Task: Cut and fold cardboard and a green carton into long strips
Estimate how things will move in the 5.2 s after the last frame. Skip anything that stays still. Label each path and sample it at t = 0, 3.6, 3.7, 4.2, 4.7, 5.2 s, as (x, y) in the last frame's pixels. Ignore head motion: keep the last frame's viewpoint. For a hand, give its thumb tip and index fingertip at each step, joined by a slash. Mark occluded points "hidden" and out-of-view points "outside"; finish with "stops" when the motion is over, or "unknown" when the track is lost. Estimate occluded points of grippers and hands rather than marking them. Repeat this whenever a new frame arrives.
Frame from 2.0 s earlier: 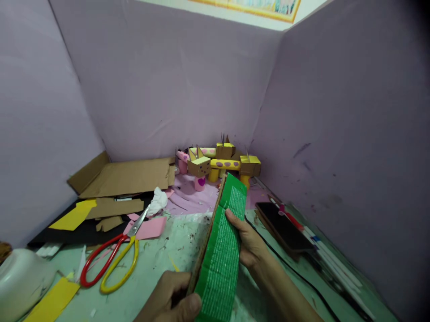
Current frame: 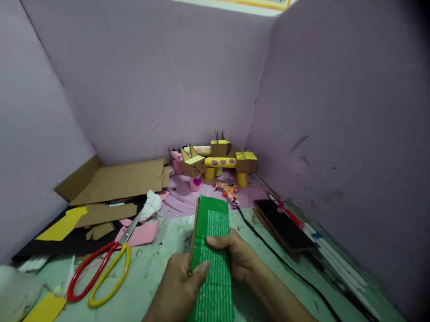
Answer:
left hand: (216, 259)/(210, 281) (216, 266)/(216, 283) stops
right hand: (208, 242)/(205, 232) (225, 208)/(213, 218) (224, 208)/(212, 218) (221, 210)/(215, 220) (218, 211)/(216, 220) (225, 216)/(222, 221)

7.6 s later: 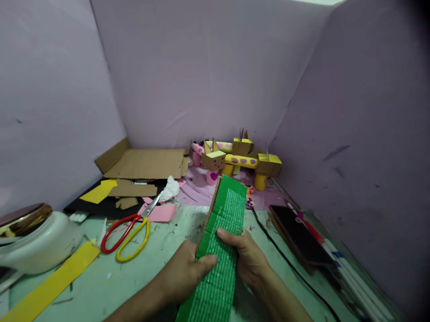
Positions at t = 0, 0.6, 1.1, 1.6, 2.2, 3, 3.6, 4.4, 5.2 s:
green carton cardboard strip: (220, 250) (222, 255) (220, 245) (218, 241) (246, 210) (253, 189) (272, 194) (285, 196) (310, 189)
red and yellow handled scissors: (138, 224) (138, 224) (138, 224) (138, 224) (138, 224) (138, 224) (141, 222) (145, 222) (197, 249)
left hand: (225, 257)/(221, 270) (202, 228)/(202, 246) (214, 248)/(201, 264) (211, 250)/(197, 267) (180, 222)/(191, 222) (215, 254)/(210, 268) (128, 236)/(134, 225) (149, 226)/(149, 209) (186, 266)/(197, 230)
right hand: (215, 233)/(210, 225) (219, 232)/(216, 226) (222, 221)/(221, 216) (221, 224)/(216, 221) (273, 201)/(259, 205) (228, 231)/(223, 210) (247, 217)/(249, 207) (251, 213)/(253, 205) (253, 217)/(259, 198)

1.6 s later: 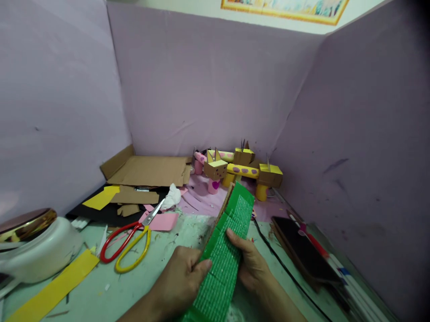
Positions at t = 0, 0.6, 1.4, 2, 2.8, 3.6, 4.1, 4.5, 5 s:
green carton cardboard strip: (222, 252) (251, 220) (257, 200) (276, 205) (289, 207) (314, 201) (312, 197) (306, 198) (301, 199)
red and yellow handled scissors: (139, 231) (139, 231) (139, 231) (143, 229) (148, 230) (199, 261) (200, 263) stops
left hand: (215, 261)/(201, 279) (185, 231)/(196, 231) (220, 265)/(214, 281) (130, 244)/(137, 233) (154, 235)/(154, 217) (189, 279)/(201, 240) (190, 272)/(202, 239) (186, 269)/(202, 240) (182, 275)/(200, 248)
right hand: (225, 234)/(220, 231) (278, 213)/(263, 215) (233, 242)/(227, 220) (252, 228)/(253, 217) (256, 224)/(257, 215) (257, 228)/(263, 209) (247, 233)/(253, 212) stops

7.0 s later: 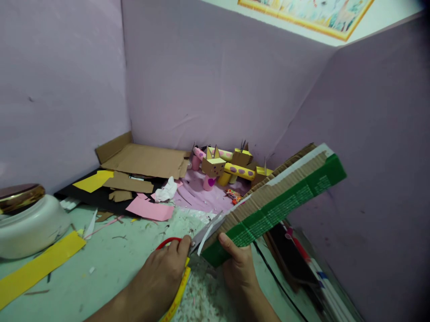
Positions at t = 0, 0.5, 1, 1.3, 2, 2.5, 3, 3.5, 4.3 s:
green carton cardboard strip: (273, 204) (274, 206) (270, 203) (277, 206) (271, 206) (268, 205) (268, 206) (262, 206) (252, 207)
red and yellow handled scissors: (188, 254) (192, 247) (194, 248) (199, 247) (197, 248) (198, 240) (200, 243) stops
left hand: (169, 261)/(189, 244) (180, 267)/(193, 233) (181, 257)/(195, 235) (183, 257)/(198, 229) (177, 255)/(196, 231) (192, 252)/(199, 229) (194, 249)/(199, 229) (189, 251)/(197, 230) (191, 248)/(197, 227)
right hand: (223, 234)/(226, 216) (217, 238)/(220, 220) (218, 238)/(222, 218) (220, 236)/(220, 233) (219, 236)/(223, 237) (213, 243)/(216, 235) (213, 242)/(216, 231) (213, 242)/(219, 237) (209, 248)/(214, 243)

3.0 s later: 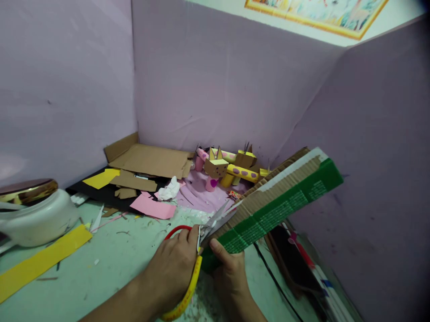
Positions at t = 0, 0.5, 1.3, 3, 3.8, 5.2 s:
green carton cardboard strip: (269, 207) (262, 208) (252, 208) (235, 210) (231, 212) (226, 212)
red and yellow handled scissors: (200, 241) (199, 242) (201, 240) (200, 230) (199, 231) (197, 220)
left hand: (193, 247)/(199, 228) (189, 249)/(198, 229) (191, 246)/(198, 226) (199, 238)/(203, 223) (196, 242)/(202, 230) (197, 231)/(201, 222)
right hand: (212, 241)/(216, 230) (212, 240)/(218, 237) (208, 246)/(213, 242) (195, 255)/(200, 235) (196, 255)/(197, 238) (193, 264)/(190, 228)

